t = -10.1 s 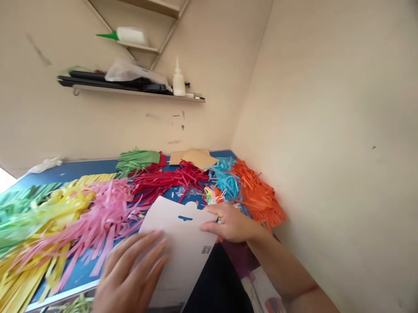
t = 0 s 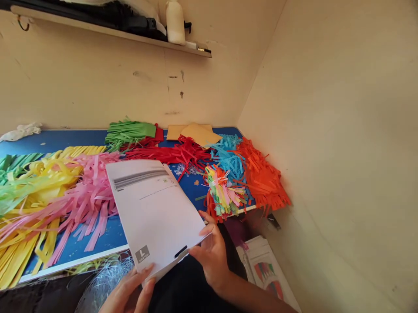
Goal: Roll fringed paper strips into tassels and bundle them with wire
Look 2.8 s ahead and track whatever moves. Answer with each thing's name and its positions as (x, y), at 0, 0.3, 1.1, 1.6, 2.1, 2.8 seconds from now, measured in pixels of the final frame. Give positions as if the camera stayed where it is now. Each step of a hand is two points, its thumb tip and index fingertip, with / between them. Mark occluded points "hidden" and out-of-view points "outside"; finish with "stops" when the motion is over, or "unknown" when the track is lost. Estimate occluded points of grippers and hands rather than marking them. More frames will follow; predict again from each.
white printed tassel garland package: (155, 216) (144, 196) (149, 202) (164, 205) (189, 225) (201, 226)
right hand: (191, 250)/(201, 238) (185, 244)/(201, 229) (188, 237)/(207, 227) (188, 244)/(212, 213) unknown

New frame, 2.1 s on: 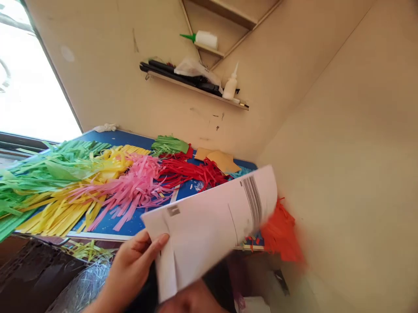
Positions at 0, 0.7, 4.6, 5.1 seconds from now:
white printed tassel garland package: (209, 230) (216, 237) (218, 253) (218, 279)
brown paper envelope: (222, 163) (222, 163) (183, 188) (189, 250)
left hand: (169, 237)/(173, 239) (205, 228)/(203, 221) unknown

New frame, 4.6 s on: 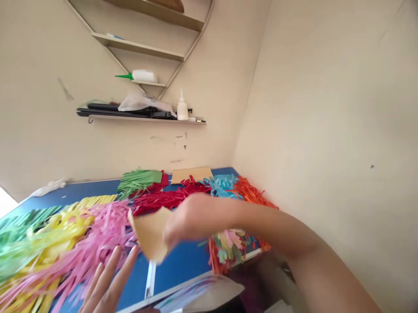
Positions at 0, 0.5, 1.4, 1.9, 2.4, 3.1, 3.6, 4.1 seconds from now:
white printed tassel garland package: (199, 296) outside outside (193, 294) (196, 292) (191, 311) outside (181, 246)
brown paper envelope: (152, 233) (175, 303) outside (181, 259) (188, 256) (184, 265) (164, 229) (150, 203)
right hand: (167, 238)/(167, 243) (187, 290)/(185, 293) (147, 308)/(153, 309) outside (176, 308)/(179, 309) (201, 282)/(209, 268) (234, 270)/(227, 293) (196, 270)/(196, 283)

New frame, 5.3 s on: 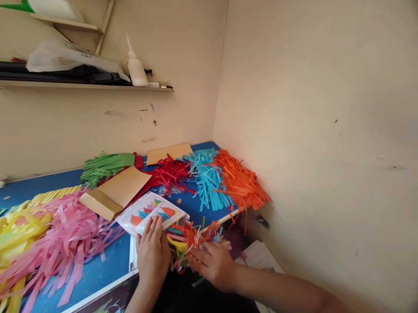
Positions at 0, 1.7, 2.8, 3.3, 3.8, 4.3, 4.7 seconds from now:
white printed tassel garland package: (152, 219) (169, 272) (162, 258) (174, 240) (164, 265) (165, 261) (163, 263)
multicolored tassel bundle: (189, 242) hidden (201, 243) (190, 211) (161, 245) (161, 239) (159, 238)
left hand: (162, 231)/(164, 217) (135, 248)/(138, 255) unknown

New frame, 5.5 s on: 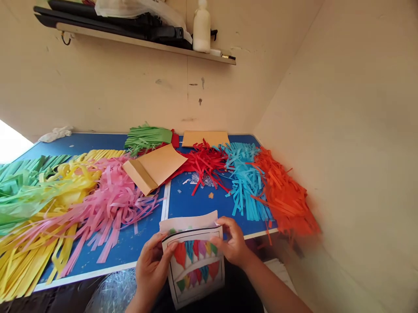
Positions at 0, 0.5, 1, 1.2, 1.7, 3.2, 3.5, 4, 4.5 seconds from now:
white printed tassel garland package: (194, 263) (195, 254) (194, 253) (193, 254) (192, 253) (191, 271) (199, 264) (207, 261) (207, 267)
left hand: (173, 243)/(163, 235) (169, 231)/(171, 231) (169, 232)/(163, 220) (167, 238)/(171, 234) (179, 231)/(180, 225) (195, 233)/(183, 230) (199, 232)/(200, 215) (207, 233)/(213, 220) (195, 243)/(204, 230)
right hand: (213, 239)/(215, 224) (212, 233)/(209, 218) (211, 229)/(208, 204) (211, 230)/(208, 221) (202, 224)/(201, 219) (191, 233)/(193, 232) (202, 239)/(204, 223) (201, 245)/(205, 229) (211, 240)/(208, 225)

